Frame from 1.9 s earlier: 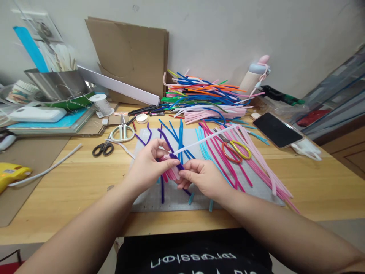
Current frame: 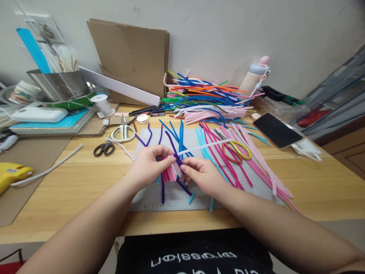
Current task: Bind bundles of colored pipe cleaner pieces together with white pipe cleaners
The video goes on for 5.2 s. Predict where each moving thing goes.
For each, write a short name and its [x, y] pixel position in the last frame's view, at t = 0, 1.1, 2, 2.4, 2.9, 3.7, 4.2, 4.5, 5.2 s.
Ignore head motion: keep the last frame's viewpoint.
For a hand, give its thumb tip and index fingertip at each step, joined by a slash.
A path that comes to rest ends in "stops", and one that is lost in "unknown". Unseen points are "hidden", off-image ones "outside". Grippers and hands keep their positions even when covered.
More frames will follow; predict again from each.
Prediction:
bundle of pink, purple and blue pipe cleaner pieces on a white stem: [171, 168] [170, 172] [171, 170] [172, 175] [169, 167] [173, 180] [172, 178] [172, 180] [172, 185]
left hand: [177, 158]/[174, 160] [177, 163]/[173, 165] [179, 160]/[174, 161] [182, 164]/[180, 164] [178, 154]/[173, 157] [184, 168]/[179, 173] [181, 165]/[179, 166] [181, 169]/[179, 168] [182, 174]/[177, 177]
right hand: [178, 167]/[177, 167] [183, 165]/[178, 163] [180, 169]/[176, 167] [180, 173]/[178, 176] [179, 170]/[182, 180] [189, 170]/[186, 166] [183, 166]/[184, 168] [182, 168]/[184, 168] [181, 173]/[183, 170]

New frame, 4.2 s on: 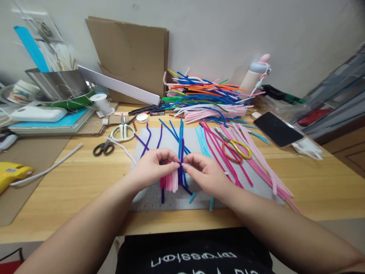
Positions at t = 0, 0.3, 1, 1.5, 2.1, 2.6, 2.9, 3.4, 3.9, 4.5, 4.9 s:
bundle of pink, purple and blue pipe cleaner pieces on a white stem: [172, 177] [172, 180] [171, 185] [172, 179] [172, 179] [173, 180] [172, 181] [171, 184] stops
left hand: [181, 165]/[179, 166] [181, 168]/[179, 168] [182, 173]/[177, 177] [180, 168]/[178, 169] [179, 167]/[177, 168] [180, 168]/[178, 168] [180, 168]/[178, 168] [181, 171]/[179, 174] [182, 171]/[180, 173] [182, 173]/[179, 176] [182, 173]/[177, 177]

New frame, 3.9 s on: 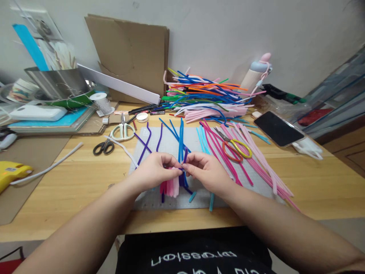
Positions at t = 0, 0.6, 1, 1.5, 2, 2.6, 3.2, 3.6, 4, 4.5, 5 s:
bundle of pink, purple and blue pipe cleaner pieces on a white stem: [172, 183] [172, 184] [171, 185] [170, 186] [170, 187] [171, 189] [171, 191] [171, 190] [171, 189] [171, 183] [176, 172]
left hand: [182, 171]/[180, 172] [182, 172]/[180, 176] [182, 172]/[177, 176] [180, 174]/[175, 177] [182, 177]/[176, 178] [179, 176]/[179, 179] [181, 177]/[178, 181] [182, 177]/[179, 181] [181, 176]/[178, 180] [181, 171]/[178, 175] [179, 170]/[177, 172]
right hand: [181, 165]/[186, 165] [179, 167]/[185, 167] [179, 170]/[183, 169] [181, 176]/[182, 171] [184, 176]/[184, 175] [182, 177]/[185, 179] [181, 183]/[187, 180] [183, 179]/[187, 179] [185, 180]/[185, 179] [188, 173]/[189, 175] [181, 168]/[184, 169]

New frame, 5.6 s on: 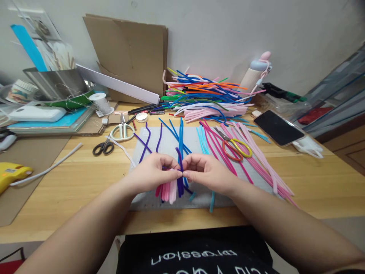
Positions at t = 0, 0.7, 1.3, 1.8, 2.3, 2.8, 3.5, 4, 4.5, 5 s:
bundle of pink, purple and blue pipe cleaner pieces on a white stem: [171, 187] [168, 179] [169, 174] [168, 174] [166, 175] [166, 186] [167, 186] [164, 196] stops
scissors with red and yellow handles: [233, 144] [237, 140] [238, 139] [245, 127] [215, 166] [213, 169] [211, 168] [208, 174] [208, 180] [208, 181]
left hand: [182, 175]/[177, 178] [181, 166]/[175, 172] [179, 163]/[172, 168] [179, 161]/[173, 166] [180, 162]/[172, 168] [184, 178]/[177, 179] [181, 176]/[177, 177] [179, 188]/[175, 184] [179, 193]/[174, 191] [180, 192]/[174, 191]
right hand: [182, 175]/[184, 171] [211, 139]/[209, 142] [236, 145]/[241, 147] [243, 115]/[239, 133] [212, 179]/[221, 170] [211, 189]/[220, 172] [208, 183]/[221, 171] [205, 188]/[217, 175] [205, 200]/[215, 180] [205, 200]/[213, 182]

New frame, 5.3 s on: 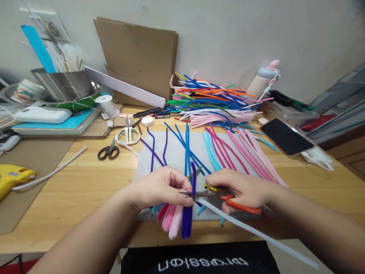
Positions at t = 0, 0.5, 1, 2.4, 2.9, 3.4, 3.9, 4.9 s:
bundle of pink, purple and blue pipe cleaner pieces on a white stem: [177, 212] [177, 209] [179, 197] [182, 194] [181, 200] stops
scissors with red and yellow handles: [220, 194] [219, 193] [232, 149] [238, 145] stops
left hand: [194, 206]/[188, 203] [193, 200]/[187, 199] [196, 185]/[188, 187] [192, 181]/[188, 186] [191, 189]/[189, 192] stops
right hand: [219, 218]/[225, 195] [213, 216]/[225, 200] [220, 144]/[230, 156] [196, 181]/[193, 182] [194, 187]/[192, 190] [192, 183]/[192, 190] [189, 186]/[193, 190] [191, 181]/[195, 191]

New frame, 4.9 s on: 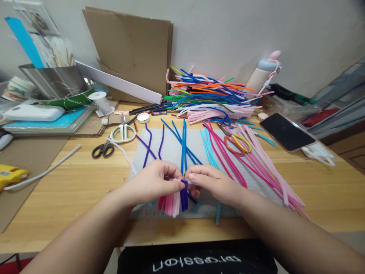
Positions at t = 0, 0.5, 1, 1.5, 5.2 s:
bundle of pink, purple and blue pipe cleaner pieces on a white stem: [173, 199] [173, 198] [173, 201] [173, 202] [143, 150]
left hand: [184, 185]/[181, 189] [183, 185]/[180, 189] [186, 187]/[181, 191] [187, 189]/[182, 191] [144, 141]/[146, 137]
right hand: [184, 179]/[189, 189] [181, 186]/[190, 191] [183, 190]/[192, 198] [188, 190]/[197, 202] unknown

